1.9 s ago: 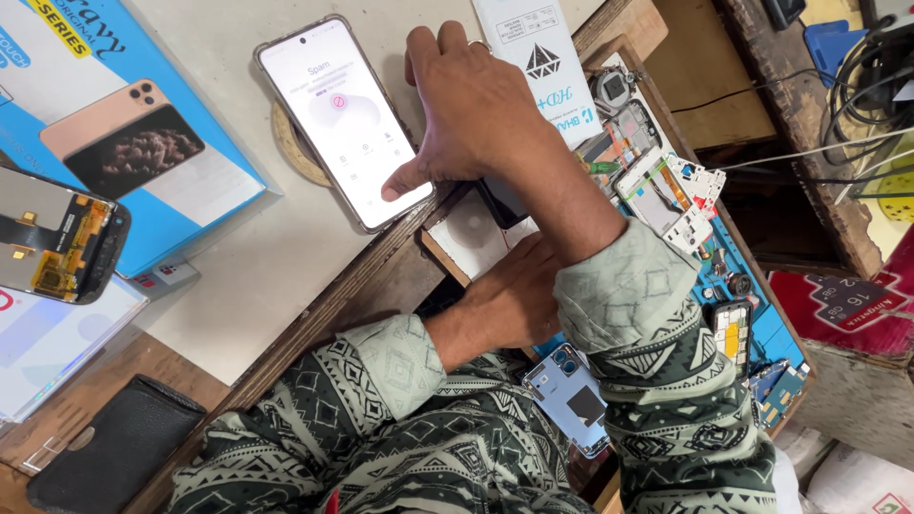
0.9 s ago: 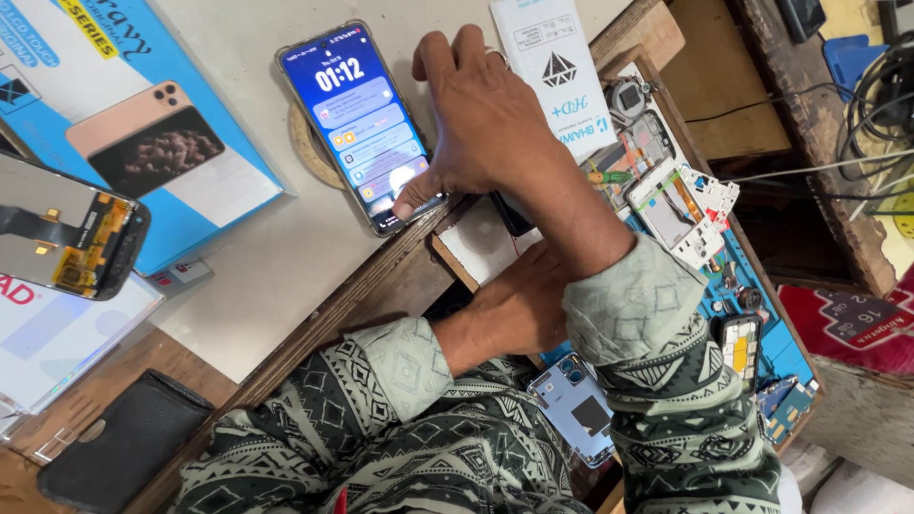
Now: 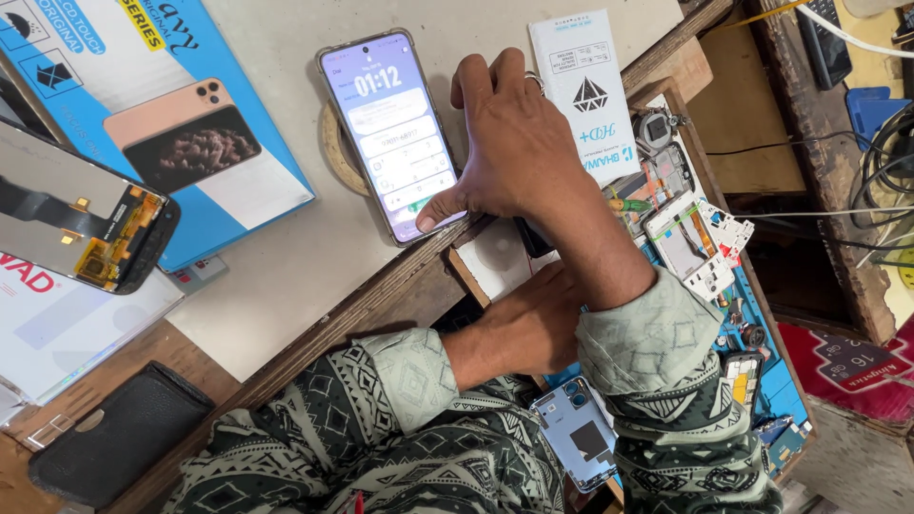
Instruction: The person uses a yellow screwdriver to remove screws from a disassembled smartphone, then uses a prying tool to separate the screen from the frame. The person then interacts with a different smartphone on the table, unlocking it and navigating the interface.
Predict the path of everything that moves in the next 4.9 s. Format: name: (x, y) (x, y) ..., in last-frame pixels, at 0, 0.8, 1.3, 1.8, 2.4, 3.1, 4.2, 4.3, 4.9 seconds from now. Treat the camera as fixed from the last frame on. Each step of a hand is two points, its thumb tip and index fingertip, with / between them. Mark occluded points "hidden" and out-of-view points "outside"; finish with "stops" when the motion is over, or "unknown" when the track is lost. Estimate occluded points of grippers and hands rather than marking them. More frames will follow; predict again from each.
right hand: (433, 230)/(465, 100) (485, 237)/(453, 222) (471, 191)/(441, 168) (456, 180)/(415, 146) (475, 172)/(440, 131) (457, 189)/(414, 150) (487, 169)/(453, 134) (492, 163)/(460, 125) (483, 177)/(449, 144)

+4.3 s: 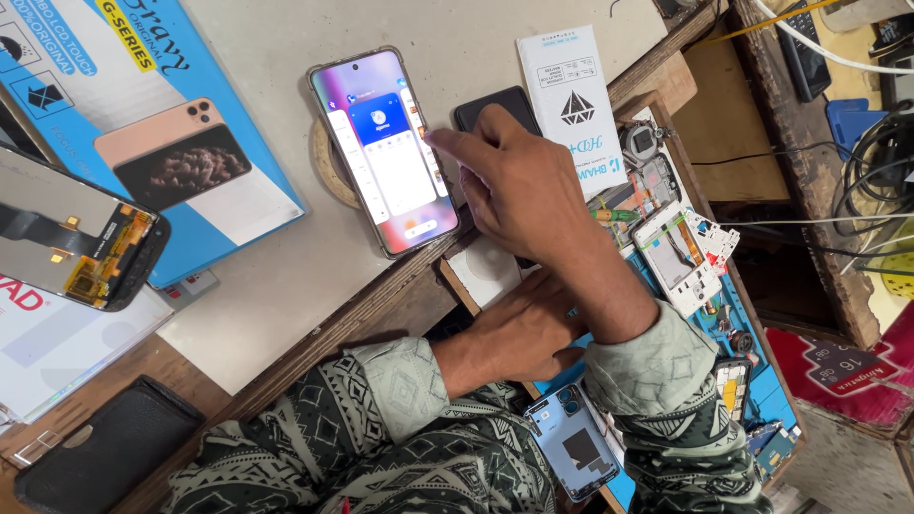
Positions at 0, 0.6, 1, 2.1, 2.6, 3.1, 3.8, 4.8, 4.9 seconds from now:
left hand: (574, 358)/(584, 319) (574, 355)/(587, 317) (569, 356)/(582, 317) (576, 355)/(584, 317) (562, 360)/(578, 325) (567, 356)/(585, 295) (565, 357)/(582, 306) (564, 374)/(574, 341) (566, 379)/(573, 340)
right hand: (465, 170)/(431, 131) (457, 184)/(420, 151) (444, 198)/(395, 158) (435, 261)/(431, 187) (417, 245)/(450, 54) (407, 247)/(433, 25) (405, 244)/(432, 28) (519, 333)/(537, 302) (555, 356)/(577, 327)

